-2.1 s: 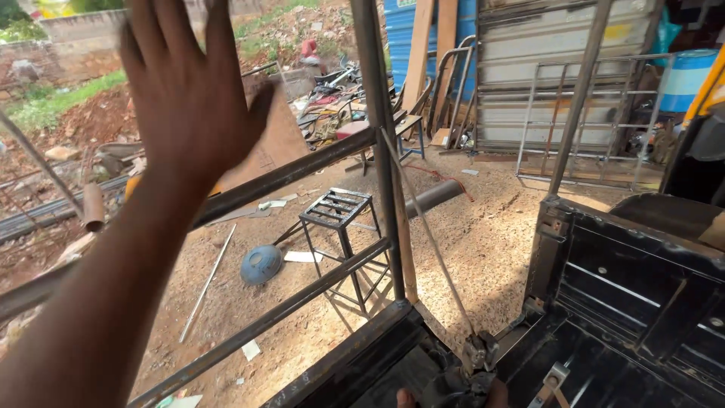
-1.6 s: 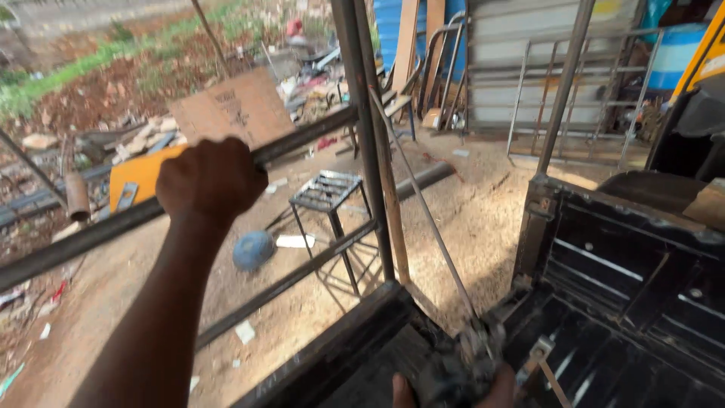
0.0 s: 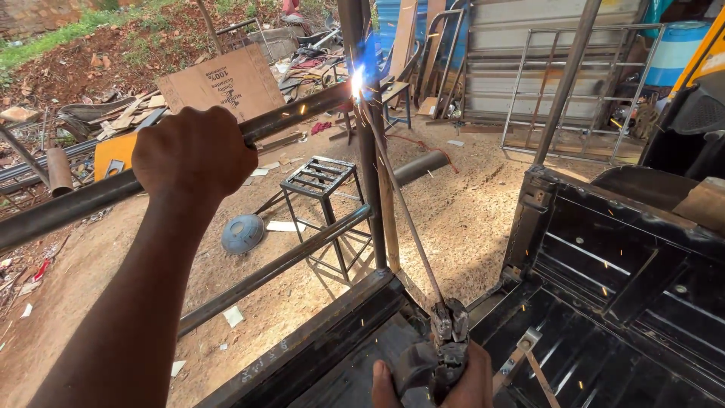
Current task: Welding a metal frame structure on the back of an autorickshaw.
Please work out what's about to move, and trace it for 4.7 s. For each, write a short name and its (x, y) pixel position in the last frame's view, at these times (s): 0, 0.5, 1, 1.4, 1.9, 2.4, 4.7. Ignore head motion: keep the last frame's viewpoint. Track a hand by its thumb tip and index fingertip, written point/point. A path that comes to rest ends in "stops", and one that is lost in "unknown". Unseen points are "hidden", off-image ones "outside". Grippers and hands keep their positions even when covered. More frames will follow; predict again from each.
black welding electrode holder with rod: (437, 354) (437, 356) (437, 358) (433, 355) (436, 359) (438, 356) outside
left hand: (232, 156)/(214, 157) (228, 152)/(215, 151) (231, 154)/(215, 157) (231, 154)/(216, 152) (232, 154)/(214, 156) (231, 152)/(216, 152) (333, 275)/(297, 271)

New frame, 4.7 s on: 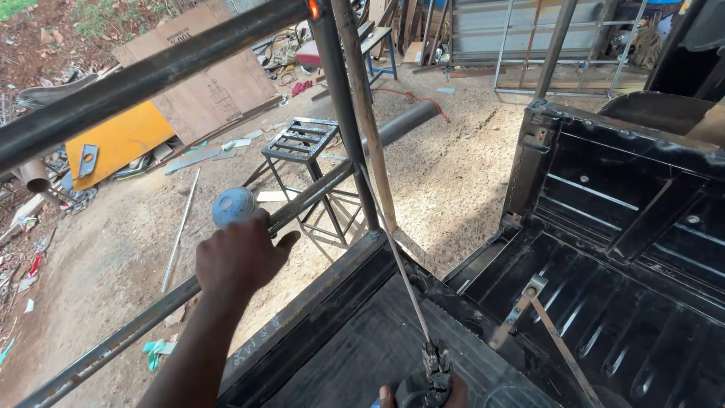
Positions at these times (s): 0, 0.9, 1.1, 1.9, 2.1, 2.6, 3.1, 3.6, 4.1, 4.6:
black welding electrode holder with rod: (428, 381) (418, 385) (417, 384) (420, 383) (418, 382) (419, 382) (417, 382) (419, 382) (430, 386) (539, 374)
left hand: (301, 240)/(263, 240) (281, 240)/(266, 233) (280, 241)/(267, 234) (284, 239)/(269, 234) (284, 240)/(268, 243) (283, 240)/(272, 238) (284, 239)/(271, 244) (284, 240)/(273, 235) (283, 244)/(270, 245) (270, 244)/(266, 240)
right hand: (393, 387)/(434, 366) (378, 386)/(427, 367) (378, 388)/(428, 366) (380, 390)/(430, 369) (381, 390)/(436, 363) (380, 390)/(435, 363) (375, 387)/(430, 358) (378, 391)/(425, 371) (390, 388)/(447, 365) (560, 359)/(537, 345)

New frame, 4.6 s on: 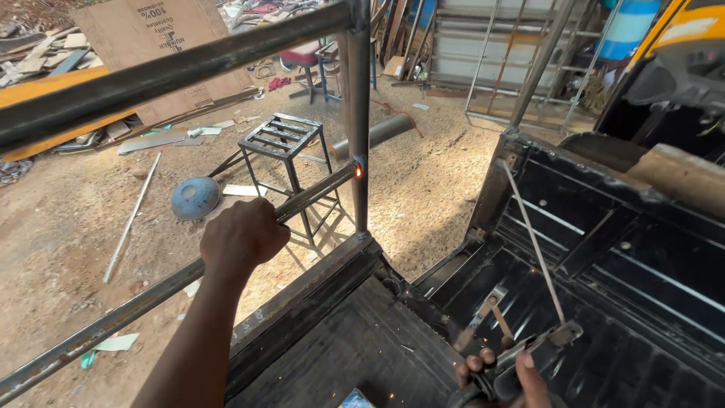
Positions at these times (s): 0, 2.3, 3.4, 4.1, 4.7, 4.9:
black welding electrode holder with rod: (510, 365) outside outside outside outside outside
left hand: (274, 233)/(268, 229) outside outside outside outside outside
right hand: (530, 352)/(509, 340) outside outside outside outside outside

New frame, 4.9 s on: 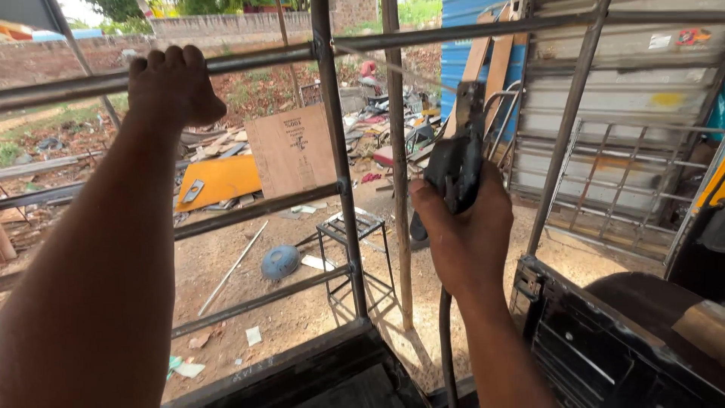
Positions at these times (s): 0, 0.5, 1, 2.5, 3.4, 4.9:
black welding electrode holder with rod: (458, 159) (461, 162) (455, 171) (454, 187) (454, 186) hidden
left hand: (210, 106)/(186, 59) (205, 104)/(185, 64) (210, 110)/(186, 63) (210, 108)/(184, 59) (207, 107)/(184, 59) (191, 96)/(182, 63)
right hand: (419, 187)/(439, 170) (420, 183)/(438, 167) (422, 190)/(433, 179) (446, 193)/(436, 200) (445, 194)/(435, 199) unknown

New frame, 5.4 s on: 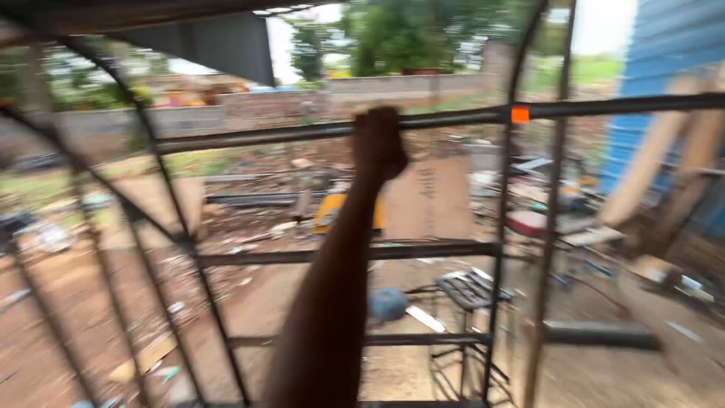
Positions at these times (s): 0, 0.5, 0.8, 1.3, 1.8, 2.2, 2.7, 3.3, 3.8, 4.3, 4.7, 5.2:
left hand: (365, 158)/(362, 141) (397, 137)/(390, 121) (428, 132)/(421, 122) unknown

